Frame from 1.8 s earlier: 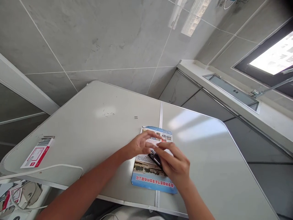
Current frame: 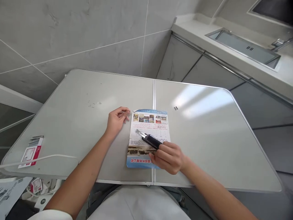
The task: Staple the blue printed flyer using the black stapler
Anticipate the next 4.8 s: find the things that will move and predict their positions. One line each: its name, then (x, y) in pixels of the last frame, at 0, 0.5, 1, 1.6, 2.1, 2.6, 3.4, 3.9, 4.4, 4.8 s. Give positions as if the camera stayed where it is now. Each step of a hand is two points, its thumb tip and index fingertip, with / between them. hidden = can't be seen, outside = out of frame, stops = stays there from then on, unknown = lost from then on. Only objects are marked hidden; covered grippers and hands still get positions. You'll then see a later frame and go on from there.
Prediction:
black stapler: (152, 141) (151, 142) (155, 137) (154, 138) (159, 135) (155, 136) (161, 135) (153, 143) (184, 126) (178, 130)
left hand: (130, 112)/(130, 113) (141, 125)/(139, 121) (145, 138)/(148, 137) (145, 140)/(149, 139) (143, 135)/(148, 137) (146, 137)/(148, 138) (140, 134)/(146, 134) (148, 137)/(149, 138) (148, 138)/(152, 127) (148, 140)/(154, 130)
right hand: (151, 153)/(161, 163) (150, 150)/(149, 139) (158, 141)/(152, 136) (158, 141)/(152, 137) (161, 138)/(157, 133) (159, 139)/(155, 136) (163, 138)/(159, 134) (158, 145)/(153, 143) (184, 128)/(180, 120) (177, 131)/(171, 125)

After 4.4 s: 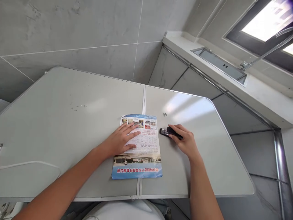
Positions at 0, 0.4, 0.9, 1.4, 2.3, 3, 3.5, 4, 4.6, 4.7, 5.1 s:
black stapler: (172, 133) (167, 136) (164, 135) (165, 135) (163, 134) (162, 134) (152, 149) (166, 151) (166, 151) (166, 151) (163, 150)
blue printed flyer: (138, 145) (138, 148) (138, 147) (138, 147) (138, 147) (138, 147) (156, 150) (168, 153) stops
left hand: (136, 145)/(141, 133) (135, 147)/(142, 136) (135, 147)/(142, 137) (135, 148)/(142, 137) (136, 147)/(141, 137) (130, 132)/(134, 127) (118, 121)/(120, 123) (121, 123)/(121, 125) (121, 125)/(122, 125) (121, 125)/(122, 125) (136, 122)/(137, 123)
right hand: (172, 134)/(168, 126) (165, 138)/(160, 131) (163, 136)/(157, 130) (164, 136)/(158, 131) (160, 137)/(155, 132) (162, 140)/(162, 134) (156, 153)/(154, 148) (190, 142)/(191, 140) (192, 133)/(192, 137) (194, 133)/(194, 138) (168, 156)/(170, 147)

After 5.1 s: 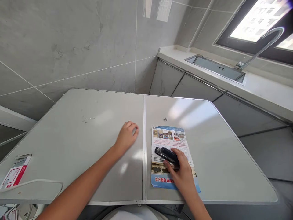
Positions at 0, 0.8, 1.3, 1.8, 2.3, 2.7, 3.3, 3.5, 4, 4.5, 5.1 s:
black stapler: (168, 155) (167, 157) (151, 152) (120, 161) (113, 155) (111, 154) (111, 154) (111, 154) (128, 157) (132, 156) (137, 153)
blue printed flyer: (172, 157) (167, 156) (153, 152) (125, 158) (120, 154) (120, 155) (120, 153) (120, 152) (134, 154) (137, 155) (143, 153)
left hand: (138, 129)/(140, 130) (136, 114)/(138, 114) (132, 129)/(135, 128) (113, 127)/(117, 128) (108, 125)/(112, 122) (107, 126)/(112, 123) (109, 126)/(112, 127) (107, 126)/(110, 126) (120, 128)/(124, 128) (123, 133)/(127, 133) (125, 155)/(129, 148)
right hand: (170, 159)/(172, 150) (169, 160)/(167, 152) (153, 156)/(151, 149) (123, 166)/(118, 156) (114, 167)/(113, 150) (151, 134)/(155, 139) (139, 151)/(141, 154) (133, 164)/(132, 165) (150, 169)/(146, 169) (150, 167)/(148, 162) (148, 158)/(148, 154)

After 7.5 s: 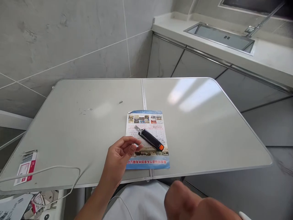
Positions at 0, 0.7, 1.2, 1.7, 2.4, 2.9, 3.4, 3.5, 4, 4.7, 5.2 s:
small strip of staples: (121, 102) (121, 102) (121, 102) (121, 102) (124, 103) (134, 131) hidden hidden hidden hidden hidden
small strip of staples: (137, 147) (144, 150) (139, 146) (162, 121) (170, 103) stops
left hand: (138, 144)/(137, 142) (147, 150)/(145, 146) (149, 160)/(141, 146) (142, 130)/(139, 132) (125, 103)/(125, 103) (137, 132)/(132, 128) (132, 135)/(137, 135) (132, 135)/(137, 135) (132, 135)/(138, 137) (133, 132)/(135, 134) (135, 135)/(138, 134)

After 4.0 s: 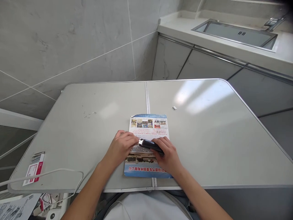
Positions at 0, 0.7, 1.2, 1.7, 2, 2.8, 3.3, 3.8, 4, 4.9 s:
black stapler: (152, 145) (152, 146) (152, 145) (152, 145) (151, 145) (156, 171) (184, 136) (178, 134) stops
left hand: (134, 141)/(140, 143) (134, 138)/(137, 140) (137, 141)/(141, 140) (137, 142)/(140, 140) (134, 141)/(136, 141) (149, 161)/(148, 155) (166, 153)/(170, 140) (167, 153)/(172, 137) stops
right hand: (155, 148)/(151, 143) (155, 148)/(151, 144) (155, 149)/(151, 144) (156, 149)/(152, 144) (155, 149)/(151, 143) (161, 169)/(154, 165) (181, 138)/(181, 133) (177, 137)/(174, 129) (179, 136)/(174, 129) (179, 134)/(172, 130)

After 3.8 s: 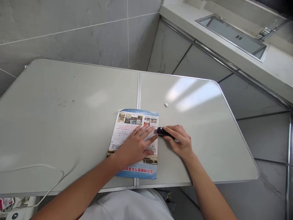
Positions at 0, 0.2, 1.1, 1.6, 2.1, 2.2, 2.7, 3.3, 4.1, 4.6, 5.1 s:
black stapler: (166, 133) (166, 132) (165, 132) (165, 133) (166, 129) (169, 128) (174, 126) (135, 143) (164, 141) stops
blue printed flyer: (135, 142) (135, 143) (137, 144) (136, 144) (136, 145) (137, 143) (136, 143) (144, 146) (170, 141) stops
left hand: (153, 152)/(159, 136) (153, 152)/(158, 136) (153, 153)/(158, 136) (153, 153)/(158, 136) (154, 153)/(157, 136) (154, 153)/(156, 136) (123, 144)/(128, 139) (105, 137)/(108, 130) (106, 137)/(109, 126) stops
right hand: (165, 136)/(163, 128) (167, 135)/(163, 128) (167, 133)/(161, 129) (168, 134)/(158, 128) (169, 133)/(164, 123) (171, 131)/(170, 121) (175, 132)/(177, 126) (138, 150)/(135, 142) (199, 141)/(193, 150) (191, 140)/(189, 145) (191, 141)/(191, 148)

